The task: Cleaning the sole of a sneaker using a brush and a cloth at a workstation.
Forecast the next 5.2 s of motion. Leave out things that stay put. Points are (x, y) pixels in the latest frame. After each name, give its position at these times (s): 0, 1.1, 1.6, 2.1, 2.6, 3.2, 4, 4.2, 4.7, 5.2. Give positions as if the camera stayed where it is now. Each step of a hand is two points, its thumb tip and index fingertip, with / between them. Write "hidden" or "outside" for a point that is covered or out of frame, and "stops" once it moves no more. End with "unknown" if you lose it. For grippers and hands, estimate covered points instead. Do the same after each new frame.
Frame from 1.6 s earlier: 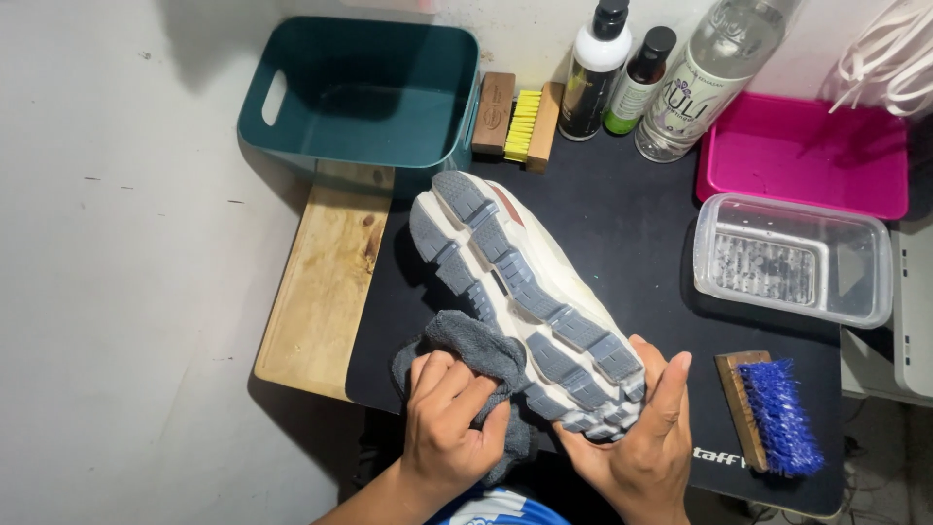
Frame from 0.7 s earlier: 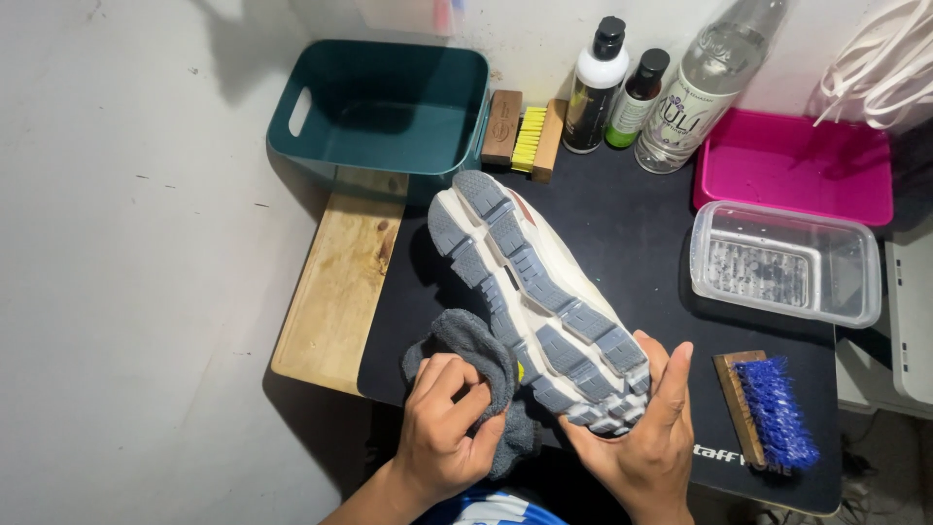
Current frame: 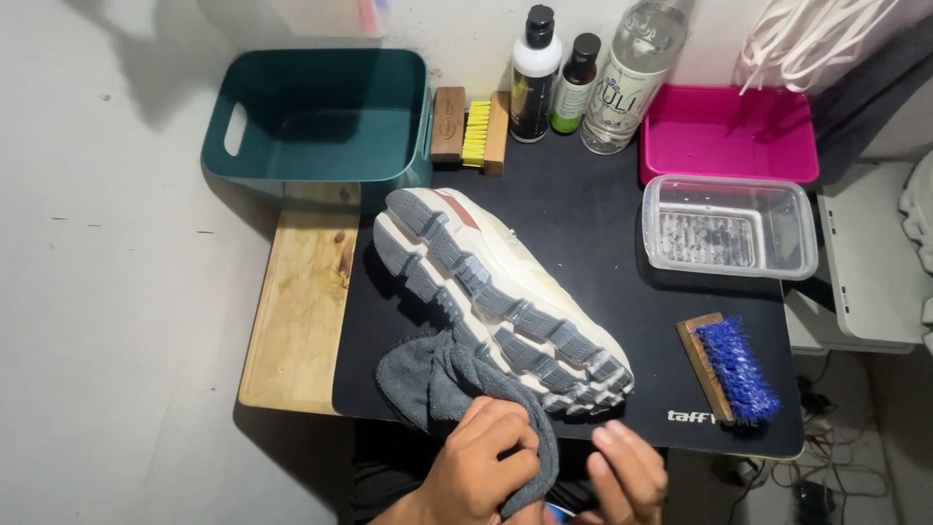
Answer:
white sneaker with gray sole: (503, 303) (488, 317) (483, 338) (466, 331) (466, 336) (470, 333) stops
gray and yellow cloth: (466, 404) (736, 514) (677, 430) (606, 365) (612, 418) (619, 377) (626, 373) (627, 390) (634, 409) (613, 389)
left hand: (536, 477)/(516, 479) (533, 394)/(544, 315) (575, 363)/(511, 320) (571, 356)/(506, 319) (568, 361)/(503, 323) (570, 357)/(502, 321) (571, 357)/(500, 319) (572, 358)/(503, 320) (572, 360)/(503, 321) (574, 352)/(507, 321)
right hand: (549, 487)/(595, 448) outside/(791, 504) (753, 392)/(742, 381) (585, 365)/(590, 334) (640, 407)/(635, 379) (610, 402)/(602, 364) (624, 403)/(618, 365) (630, 422)/(616, 383) (617, 405)/(633, 374) (594, 378)/(583, 368)

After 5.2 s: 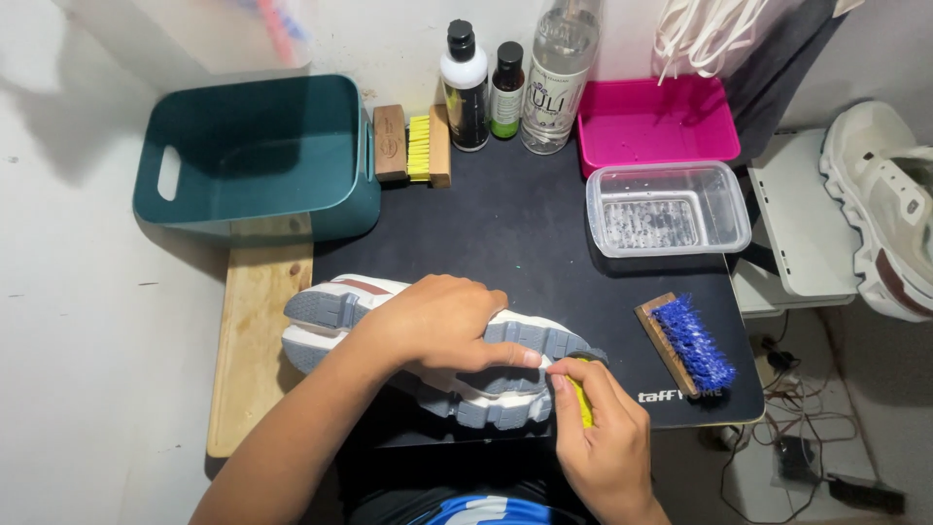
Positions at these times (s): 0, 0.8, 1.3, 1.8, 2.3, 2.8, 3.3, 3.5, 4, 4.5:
gray and yellow cloth: (582, 391) (568, 379) (568, 395) (562, 410) (596, 392) (602, 408) (637, 430) (602, 381) (602, 409) (612, 419)
left hand: (539, 360)/(473, 338) (541, 340)/(468, 343) (539, 340)/(465, 341) (539, 344)/(470, 341) (543, 342)/(470, 340) (546, 345)/(470, 340) (547, 343)/(469, 338) (550, 342)/(471, 338) (547, 346)/(470, 343) (546, 349)/(468, 344)
right hand: (563, 383)/(552, 374) (588, 388)/(581, 375) (590, 400)/(577, 382) (556, 435)/(549, 406) (605, 417)/(580, 376) (594, 428)/(583, 403) (631, 406)/(631, 371) (593, 408)/(595, 368) (603, 435)/(596, 393) (608, 420)/(600, 391)

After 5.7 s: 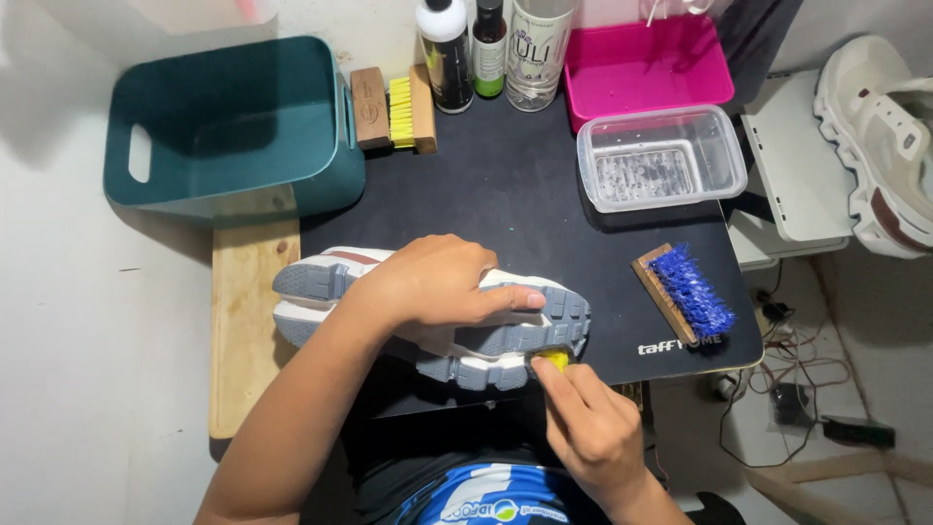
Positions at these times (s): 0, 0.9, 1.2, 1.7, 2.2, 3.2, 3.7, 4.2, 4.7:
white sneaker with gray sole: (430, 316) (433, 318) (433, 319) (433, 321) (433, 312) (446, 290) stops
gray and yellow cloth: (553, 359) (557, 358) (564, 358) (613, 371) (584, 405) (503, 445) (599, 370) (321, 444) (254, 327)
left hand: (540, 302)/(463, 308) (542, 301)/(469, 307) (543, 299)/(466, 307) (545, 303)/(466, 306) (538, 281)/(460, 286) (455, 506)/(485, 467) (539, 402)/(540, 345) outside/(243, 466) (321, 393)/(262, 338)
right hand: (554, 383)/(539, 362) (563, 367)/(558, 359) (581, 362)/(576, 355) (611, 358)/(604, 349) (575, 401)/(573, 387) (555, 460)/(530, 423) unknown

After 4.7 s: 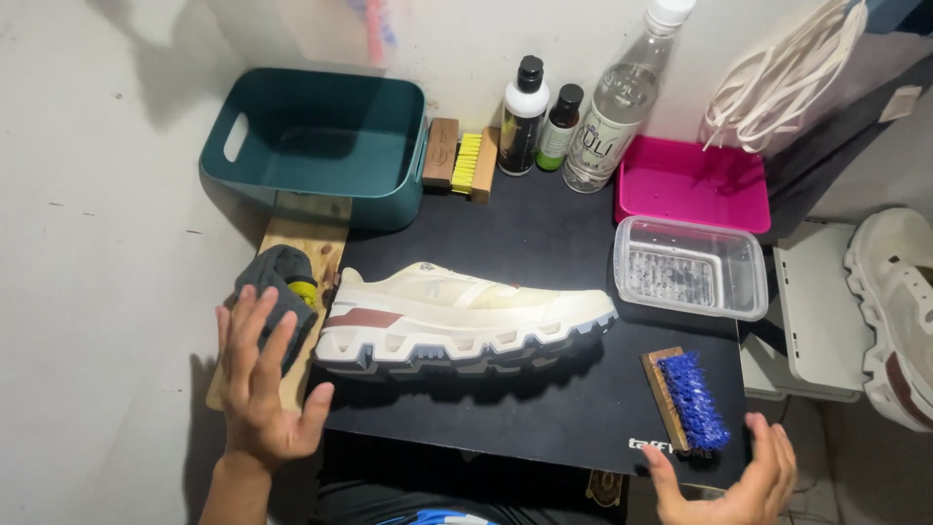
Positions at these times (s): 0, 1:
white sneaker with gray sole: (459, 321) (454, 365)
wooden brush with blue bristles: (687, 400) (735, 475)
left hand: (324, 384)/(291, 318) (418, 441)/(358, 381)
right hand: (650, 442)/(758, 420) (782, 519)/(768, 446)

